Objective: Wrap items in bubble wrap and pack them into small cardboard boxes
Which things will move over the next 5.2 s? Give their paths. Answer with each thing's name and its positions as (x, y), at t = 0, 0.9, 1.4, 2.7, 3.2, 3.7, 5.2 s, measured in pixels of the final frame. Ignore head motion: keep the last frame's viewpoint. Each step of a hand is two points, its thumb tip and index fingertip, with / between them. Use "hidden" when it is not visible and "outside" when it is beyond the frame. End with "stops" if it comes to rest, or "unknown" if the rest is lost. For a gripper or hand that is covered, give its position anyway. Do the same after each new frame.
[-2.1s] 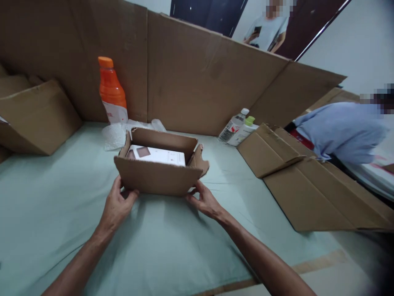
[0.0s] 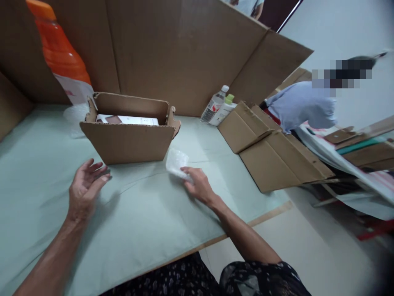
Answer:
short bubble wrap sheet: (178, 164) (145, 211) (137, 208) (139, 203) (142, 202) (143, 236) (146, 212)
long bubble wrap strip: (76, 119) (76, 119) (76, 119) (30, 154) (45, 231) (73, 247) (100, 232)
left hand: (107, 174)/(95, 160) (140, 245)/(145, 228) (112, 211)/(115, 194) (28, 187)/(21, 192) (57, 276)/(53, 276) outside/(97, 292) outside
right hand: (184, 181)/(178, 171) (155, 236)/(154, 235) (157, 213)/(157, 215) (154, 209)/(152, 211) (162, 204)/(159, 206) (115, 224)/(111, 220) (141, 191)/(142, 177)

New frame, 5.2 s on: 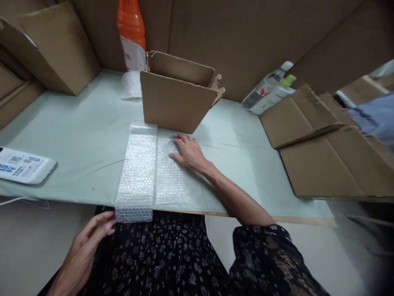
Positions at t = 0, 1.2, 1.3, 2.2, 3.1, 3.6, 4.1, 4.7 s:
short bubble wrap sheet: (172, 173) (138, 176) (137, 175) (134, 179) (140, 174) (142, 175) (143, 180) (138, 182)
long bubble wrap strip: (137, 173) (134, 175) (134, 174) (131, 178) (139, 172) (140, 173) (142, 178) (136, 181)
left hand: (112, 221)/(113, 215) (126, 204)/(115, 187) (125, 204)/(116, 189) (117, 219)/(108, 203) (127, 195)/(121, 181) (127, 192)/(127, 178) (128, 194)/(129, 178) (132, 186)/(120, 171)
right hand: (171, 155)/(174, 144) (145, 160)/(140, 145) (143, 159)/(136, 144) (160, 213)/(142, 195) (151, 211)/(146, 193) (151, 197)/(147, 184) (153, 191)/(148, 179) (146, 183)/(140, 173)

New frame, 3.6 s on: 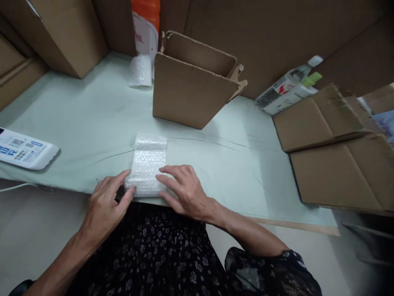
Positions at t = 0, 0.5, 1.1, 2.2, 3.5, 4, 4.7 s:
cardboard box with white carton: (194, 85) (194, 85) (194, 85) (194, 85) (194, 85) (214, 95) (19, 68)
short bubble wrap sheet: (148, 169) (150, 175) (144, 177) (202, 132) (259, 46) (259, 46) hidden
long bubble wrap strip: (148, 168) (150, 174) (143, 176) (201, 133) (259, 46) (259, 46) hidden
left hand: (133, 186)/(132, 171) (134, 188)/(135, 172) (139, 181)/(125, 163) (172, 150)/(170, 113) (173, 84)/(169, 34) (182, 112)/(172, 89) (47, 110)/outside
right hand: (157, 193)/(154, 179) (160, 187)/(155, 174) (153, 178)/(147, 167) (210, 137)/(209, 131) (261, 69)/(255, 71) (229, 109)/(230, 111) (92, 76)/(90, 61)

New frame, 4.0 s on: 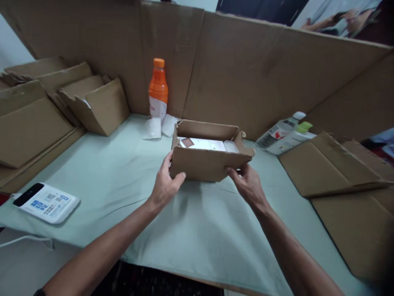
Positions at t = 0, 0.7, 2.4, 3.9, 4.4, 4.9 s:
cardboard box with white carton: (208, 155) (68, 145) hidden (86, 145) stops
cardboard box with red snack packets: (323, 164) (323, 164) (332, 171) (199, 150) (200, 149) (196, 146)
curled bubble wrap sheet: (153, 128) (153, 128) (153, 128) (153, 128) (146, 129) (159, 193)
left hand: (182, 170)/(173, 149) (77, 176)/(36, 166) (146, 200)/(145, 189) (164, 157)/(164, 147) (145, 131)/(145, 130) (146, 216)/(153, 215)
right hand: (224, 164)/(226, 163) (113, 140)/(114, 129) (352, 166)/(369, 158) (211, 174)/(213, 170) (212, 174)/(213, 170) (209, 175)/(211, 167)

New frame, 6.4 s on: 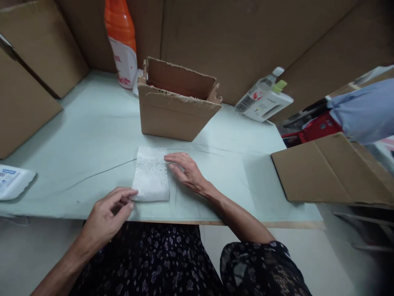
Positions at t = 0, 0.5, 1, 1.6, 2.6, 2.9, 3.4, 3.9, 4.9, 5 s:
cardboard box with red snack packets: (177, 104) (177, 104) (177, 104) (177, 104) (177, 104) (176, 105) (175, 101) (177, 100) (127, 110) (115, 104)
curled bubble wrap sheet: (151, 174) (149, 173) (152, 175) (155, 182) (194, 136) (216, 88) (180, 116) hidden hidden hidden
left hand: (133, 201)/(137, 195) (134, 193)/(134, 180) (137, 187)/(138, 175) (143, 179)/(144, 174) (159, 114)/(169, 83) (159, 119)/(168, 112) (157, 119)/(166, 114) (153, 115)/(162, 91) (116, 139)/(96, 119) (110, 137)/(85, 116)
right hand: (168, 165)/(161, 161) (158, 194)/(153, 191) (158, 198)/(155, 188) (163, 179)/(160, 174) (208, 138)/(205, 133) (224, 83)/(222, 79) (196, 111)/(190, 115) (196, 95)/(189, 99) (164, 119)/(163, 108) (154, 112)/(152, 102)

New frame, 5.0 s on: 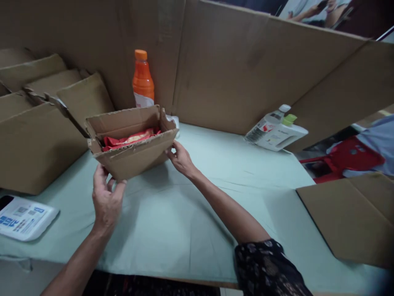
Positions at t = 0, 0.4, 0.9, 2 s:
cardboard box with red snack packets: (132, 146) (111, 126) (100, 108) hidden
left hand: (126, 178)/(107, 159) (121, 158)/(96, 144) (119, 138)/(104, 128) unknown
right hand: (165, 151)/(164, 141) (137, 142)/(142, 129) (117, 141)/(122, 127) (135, 179)/(134, 168)

